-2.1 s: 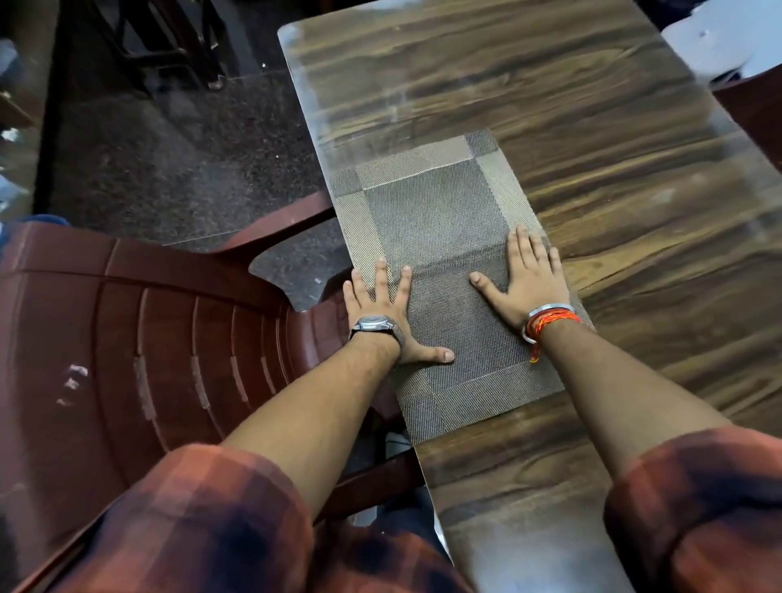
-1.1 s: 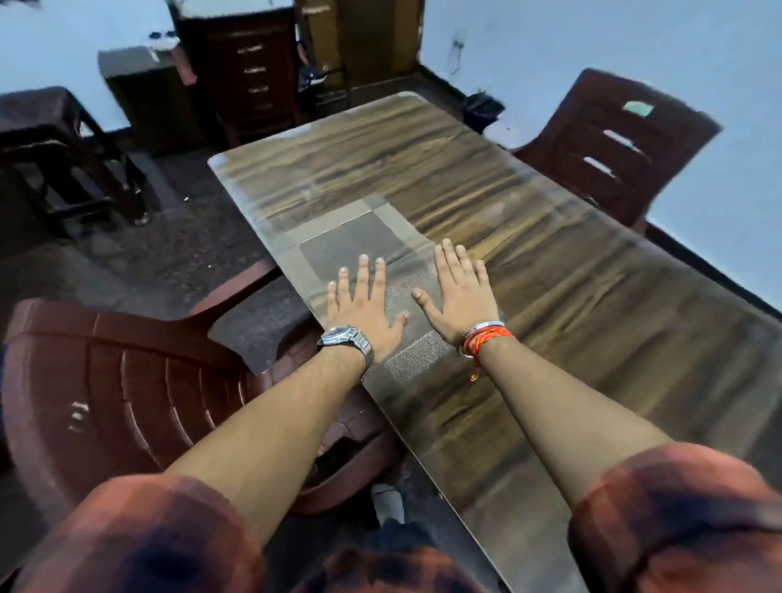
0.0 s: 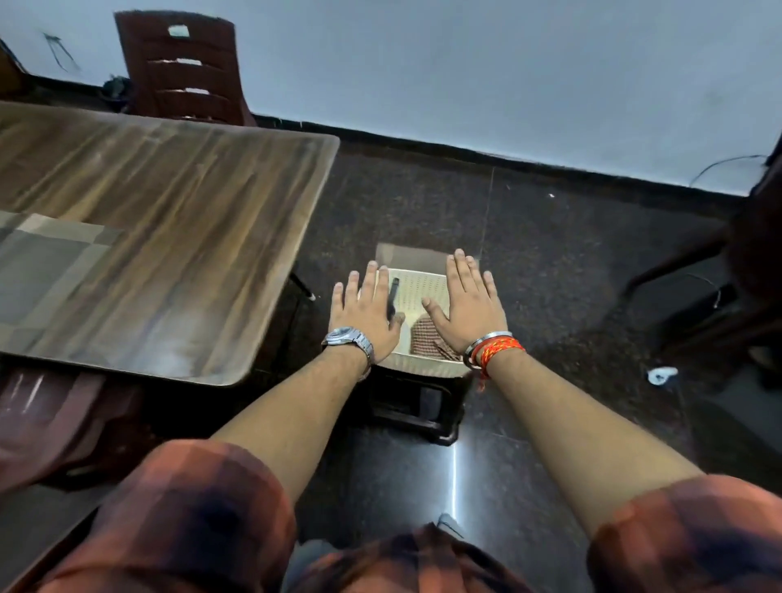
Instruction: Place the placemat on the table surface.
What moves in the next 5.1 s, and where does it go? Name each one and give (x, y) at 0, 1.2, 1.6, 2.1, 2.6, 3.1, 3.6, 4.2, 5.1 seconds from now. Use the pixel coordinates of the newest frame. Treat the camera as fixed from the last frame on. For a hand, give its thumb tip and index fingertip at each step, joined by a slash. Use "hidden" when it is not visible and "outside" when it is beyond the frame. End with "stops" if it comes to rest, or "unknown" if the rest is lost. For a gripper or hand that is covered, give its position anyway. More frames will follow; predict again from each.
grey woven placemat with beige border: (413, 260) (413, 260) (413, 260) (426, 258) (449, 227) (493, 216) (493, 167) (437, 134) (307, 90)
left hand: (400, 311)/(379, 265) (432, 252)/(408, 236) (441, 261)/(416, 246) (457, 251)/(436, 231) (427, 195)/(387, 201) (469, 183)/(444, 193) (479, 131)/(459, 135) (416, 92)/(398, 98) (288, 48)/(278, 55)
right hand: (429, 296)/(454, 256) (439, 256)/(441, 243) (458, 267)/(452, 251) (461, 251)/(453, 249) (511, 214)/(498, 207) (538, 192)/(533, 188) (529, 137)/(528, 135) (462, 91)/(462, 94) (307, 27)/(316, 25)

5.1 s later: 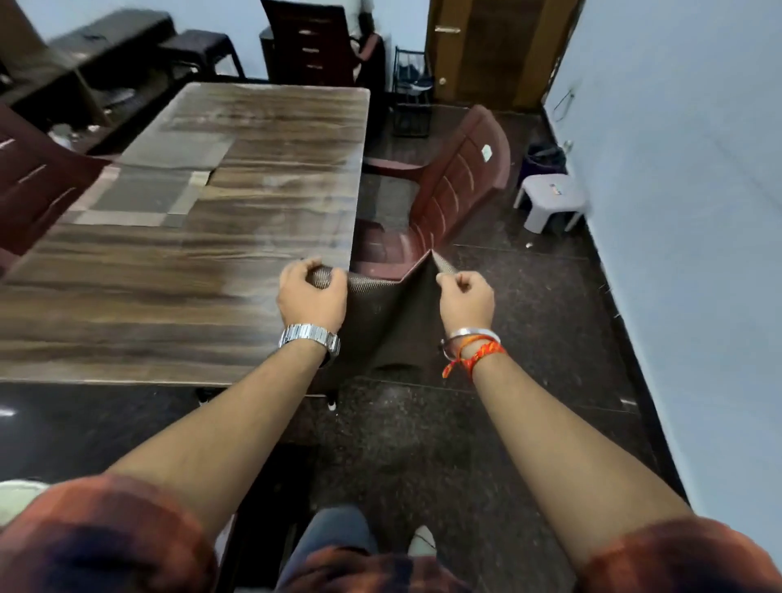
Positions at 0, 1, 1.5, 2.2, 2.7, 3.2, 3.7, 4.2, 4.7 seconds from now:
grey woven placemat with beige border: (386, 315) (339, 193) (328, 154) (317, 181) (310, 186) stops
left hand: (336, 267)/(323, 261) (277, 140)/(274, 129) (279, 119)/(273, 120) (342, 171)/(324, 164) (338, 174)/(315, 168) stops
right hand: (440, 275)/(447, 285) (388, 145)/(383, 149) (377, 130)/(378, 141) (356, 183)/(357, 186) (350, 183)/(356, 187) (347, 186)/(364, 185) (347, 186)/(365, 176) (348, 187)/(363, 180) (348, 189)/(362, 182)

